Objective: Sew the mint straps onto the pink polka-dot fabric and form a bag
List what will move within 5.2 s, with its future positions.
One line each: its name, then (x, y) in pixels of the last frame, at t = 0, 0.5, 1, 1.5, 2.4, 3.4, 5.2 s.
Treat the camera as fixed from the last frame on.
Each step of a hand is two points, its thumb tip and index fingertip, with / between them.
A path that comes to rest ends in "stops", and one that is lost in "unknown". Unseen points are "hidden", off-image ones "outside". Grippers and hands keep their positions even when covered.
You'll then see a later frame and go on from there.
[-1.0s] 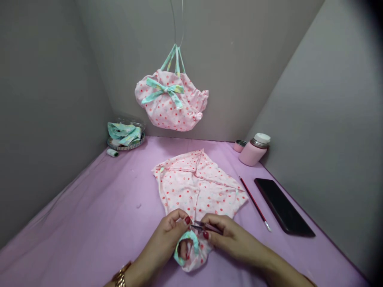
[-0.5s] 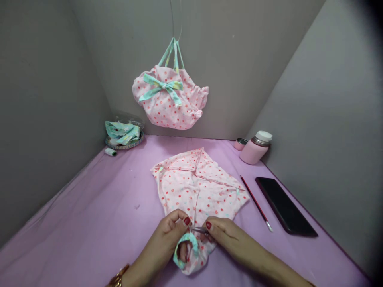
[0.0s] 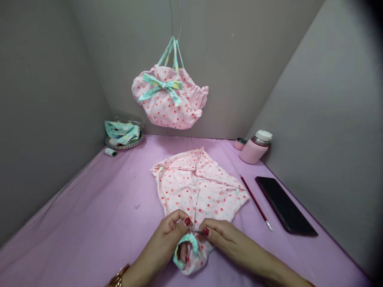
pink thread snips: (199, 232) (199, 232) (200, 233) hidden hidden hidden (256, 192)
left hand: (193, 218)/(191, 228) (194, 220)/(192, 229) (193, 220)/(191, 231) (198, 226)/(192, 237) (199, 232)/(191, 241) (200, 237)/(192, 246) unknown
right hand: (201, 229)/(206, 244) (201, 231)/(203, 244) (202, 231)/(201, 242) (266, 187)/(260, 184) (235, 181)/(228, 181) (223, 161)/(222, 164) unknown

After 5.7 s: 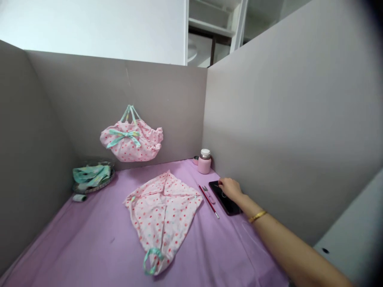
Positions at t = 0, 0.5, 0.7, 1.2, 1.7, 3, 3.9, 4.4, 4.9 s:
pink polka-dot fabric bag with mint straps: (163, 214) (163, 214) (164, 215) (147, 216) (149, 219) (149, 222) (150, 233) (152, 247) (151, 246)
right hand: (218, 183)/(219, 180) (195, 211)/(193, 209) (192, 215)/(191, 206) (161, 246)/(154, 243) (169, 256)/(166, 252) (191, 195)/(191, 196) (190, 213)/(188, 213) (191, 209)/(188, 208) (177, 206)/(173, 206)

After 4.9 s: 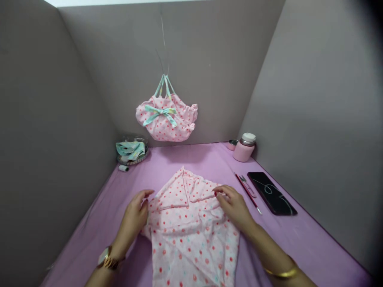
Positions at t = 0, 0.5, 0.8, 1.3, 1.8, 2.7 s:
pink polka-dot fabric bag with mint straps: (191, 227) (193, 223) (193, 221) (194, 219) (200, 229) (188, 214)
left hand: (148, 202)/(155, 194) (154, 209)/(154, 208) (152, 216)/(146, 223) (160, 206)/(159, 210) (186, 219)/(191, 200) (183, 197)/(182, 210)
right hand: (217, 195)/(211, 193) (221, 197)/(216, 197) (235, 193)/(235, 196) (224, 188)/(222, 189) (190, 207)/(185, 207) (195, 191)/(191, 194)

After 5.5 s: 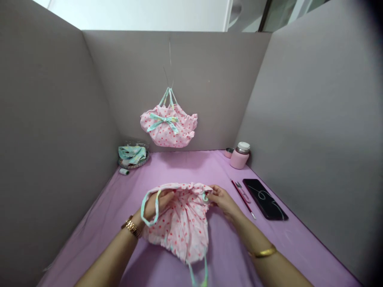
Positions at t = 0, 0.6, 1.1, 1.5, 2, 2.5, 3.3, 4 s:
pink polka-dot fabric bag with mint straps: (181, 218) (186, 223) (176, 226) (178, 226) (182, 225) (181, 224) (172, 220) (192, 225)
right hand: (205, 195)/(204, 194) (210, 201)/(211, 193) (171, 191)/(170, 196) (172, 195)/(174, 201) (189, 194)/(187, 193) (207, 198)/(206, 200) (212, 258)/(225, 276) (237, 223)/(220, 213)

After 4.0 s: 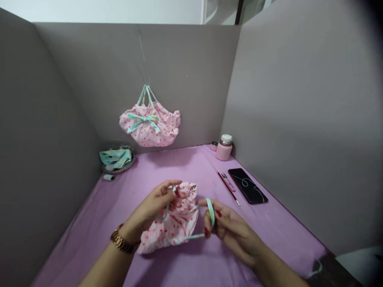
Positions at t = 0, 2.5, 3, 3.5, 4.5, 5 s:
pink polka-dot fabric bag with mint straps: (174, 222) (164, 220) (157, 208) (151, 204) (159, 213) (154, 219)
right hand: (214, 214)/(200, 206) (156, 143)/(152, 141) (173, 157)/(170, 158) (181, 168)/(178, 166) (173, 166)/(167, 168) (177, 209)/(184, 210)

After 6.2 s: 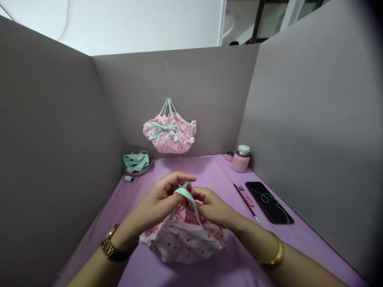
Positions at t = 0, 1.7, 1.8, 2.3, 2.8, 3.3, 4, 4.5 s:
pink polka-dot fabric bag with mint straps: (184, 237) (180, 249) (183, 255) (182, 252) (193, 254) (191, 237) (184, 220) (181, 218)
left hand: (189, 188)/(193, 180) (195, 238)/(196, 237) unknown
right hand: (185, 202)/(181, 203) (165, 194)/(159, 190) (162, 202)/(156, 197) (219, 231)/(223, 235) (224, 242)/(219, 236) (223, 217)/(222, 212) (238, 214)/(233, 209) (196, 214)/(192, 205)

